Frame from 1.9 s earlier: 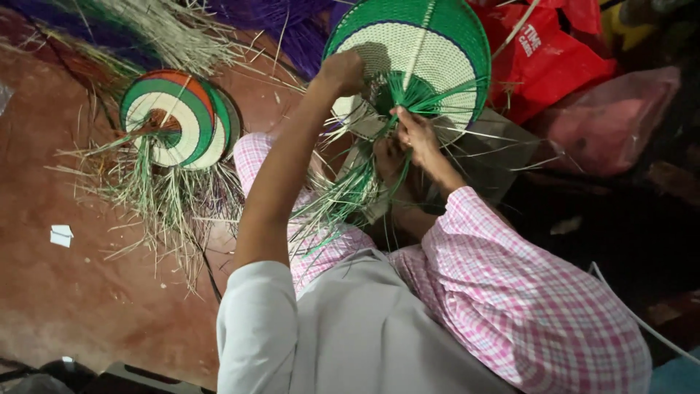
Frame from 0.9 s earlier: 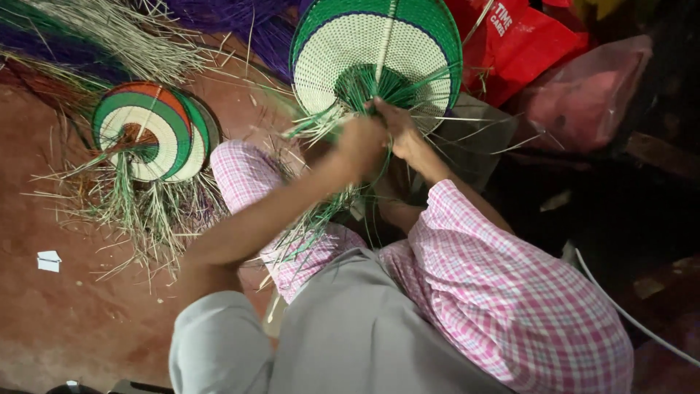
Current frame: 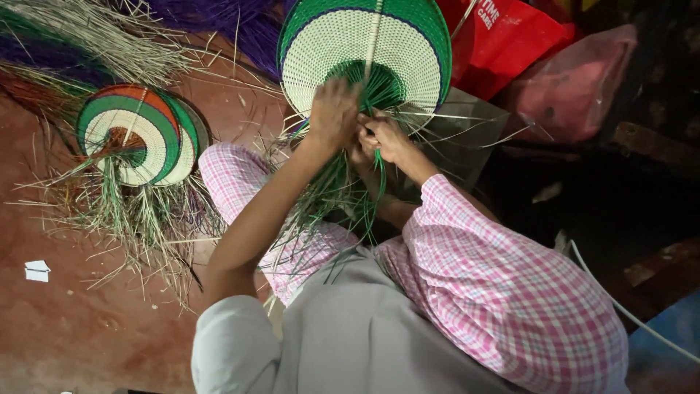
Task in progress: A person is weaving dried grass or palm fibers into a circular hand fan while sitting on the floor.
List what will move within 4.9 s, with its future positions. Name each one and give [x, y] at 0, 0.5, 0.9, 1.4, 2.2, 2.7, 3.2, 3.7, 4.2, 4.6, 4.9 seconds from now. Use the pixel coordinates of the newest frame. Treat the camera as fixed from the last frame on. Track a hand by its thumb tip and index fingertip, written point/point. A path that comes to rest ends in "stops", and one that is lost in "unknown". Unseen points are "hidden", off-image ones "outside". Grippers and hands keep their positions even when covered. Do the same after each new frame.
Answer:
left hand: [354, 108]/[361, 89] [362, 121]/[386, 92] [384, 110]/[387, 111] [316, 184]/[321, 190] [352, 119]/[347, 123] [350, 116]/[349, 116] [355, 113]/[353, 117] [365, 116]/[362, 114] [368, 106]/[361, 115] [362, 102]/[358, 116] [364, 103]/[351, 120]
right hand: [358, 114]/[359, 122] [357, 113]/[360, 127] [363, 119]/[365, 127] [362, 98]/[366, 133] [354, 106]/[363, 130] [355, 111]/[358, 117] [363, 112]/[362, 118] [371, 109]/[364, 119] [360, 136]/[367, 146] [382, 105]/[396, 100] [394, 108]/[401, 104]

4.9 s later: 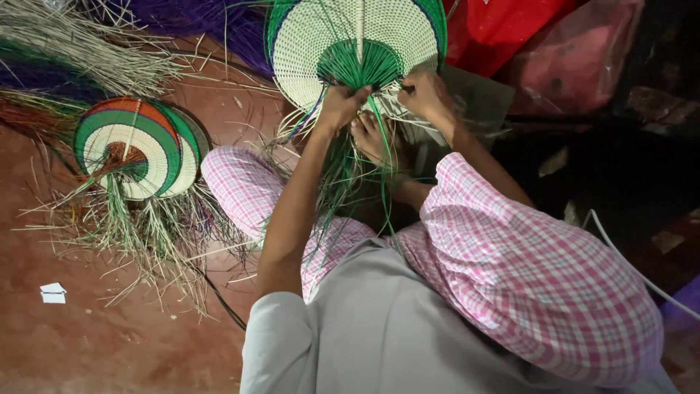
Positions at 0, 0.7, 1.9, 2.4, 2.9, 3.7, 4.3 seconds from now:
left hand: [371, 89]/[359, 108] [370, 89]/[360, 108] [369, 89]/[362, 106] [366, 95]/[360, 104] [361, 99]/[358, 106] [355, 101]/[358, 108] [368, 96]/[358, 107]
right hand: [400, 92]/[406, 86] [397, 95]/[407, 78] [356, 131]/[353, 127] [386, 93]/[388, 100] [377, 109]/[396, 116] [410, 154]/[420, 156] [376, 85]/[361, 117]

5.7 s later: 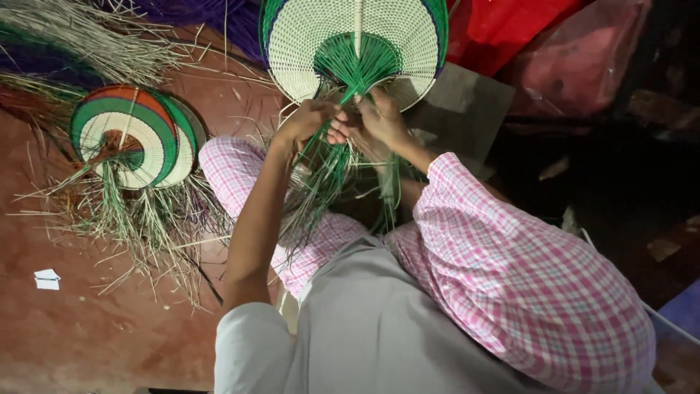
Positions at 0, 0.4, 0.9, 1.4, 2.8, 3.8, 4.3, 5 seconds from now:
left hand: [343, 109]/[348, 119] [355, 93]/[357, 93] [383, 169]/[377, 168] [320, 64]/[316, 87] [387, 156]/[384, 160] [348, 118]/[344, 114] [372, 87]/[369, 112] [346, 105]/[349, 113]
right hand: [361, 106]/[360, 95] [368, 81]/[365, 104] [341, 109]/[348, 105] [372, 77]/[362, 101] [359, 109]/[365, 103] [362, 104]/[362, 112] [361, 105]/[361, 110] [369, 105]/[373, 99]

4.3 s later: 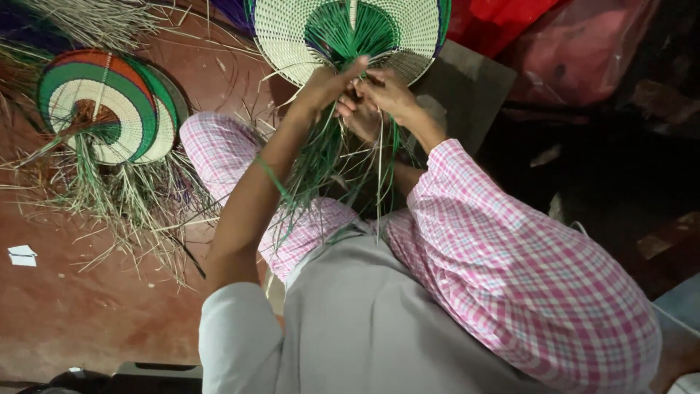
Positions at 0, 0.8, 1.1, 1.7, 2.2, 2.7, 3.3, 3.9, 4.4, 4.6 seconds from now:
left hand: [366, 66]/[362, 93] [338, 85]/[342, 92] [334, 87]/[336, 94] [330, 72]/[329, 55] [334, 60]/[332, 62] [343, 101]/[350, 93] [347, 83]/[346, 93] [353, 81]/[354, 89] [344, 87]/[345, 72] [361, 85]/[345, 74]
right hand: [354, 84]/[354, 89] [363, 85]/[367, 78] [357, 85]/[361, 80] [360, 80]/[370, 90] [360, 78]/[371, 92] [363, 77]/[367, 90] [364, 86]/[368, 89] [361, 91]/[361, 84] [373, 95]/[375, 106] [364, 78]/[355, 70]

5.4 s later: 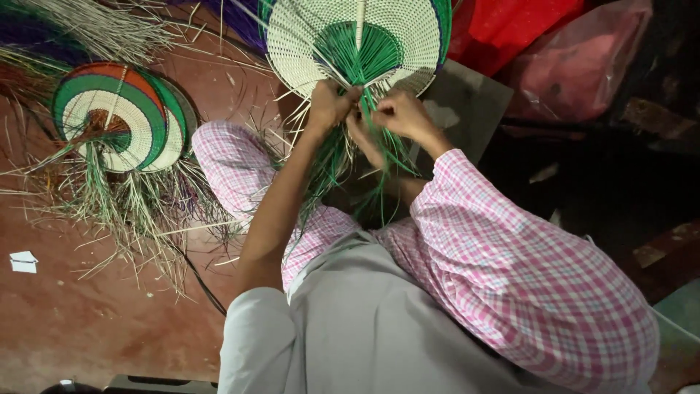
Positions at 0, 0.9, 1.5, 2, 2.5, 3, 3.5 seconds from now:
green and cream woven fan with loose fiber ends: [360, 23] [353, 20] [349, 11] [350, 13] [352, 1] outside outside
left hand: [363, 95]/[353, 105] [364, 79]/[339, 101] [359, 83]/[346, 96] [359, 99]/[349, 88] [350, 94]/[350, 97] [355, 82]/[347, 92] [353, 72]/[356, 86]
right hand: [374, 118]/[376, 118] [368, 83]/[372, 92] [369, 93]/[376, 91] [334, 133]/[344, 132] [351, 89]/[342, 68] [392, 130]/[377, 131] [368, 98]/[368, 90]

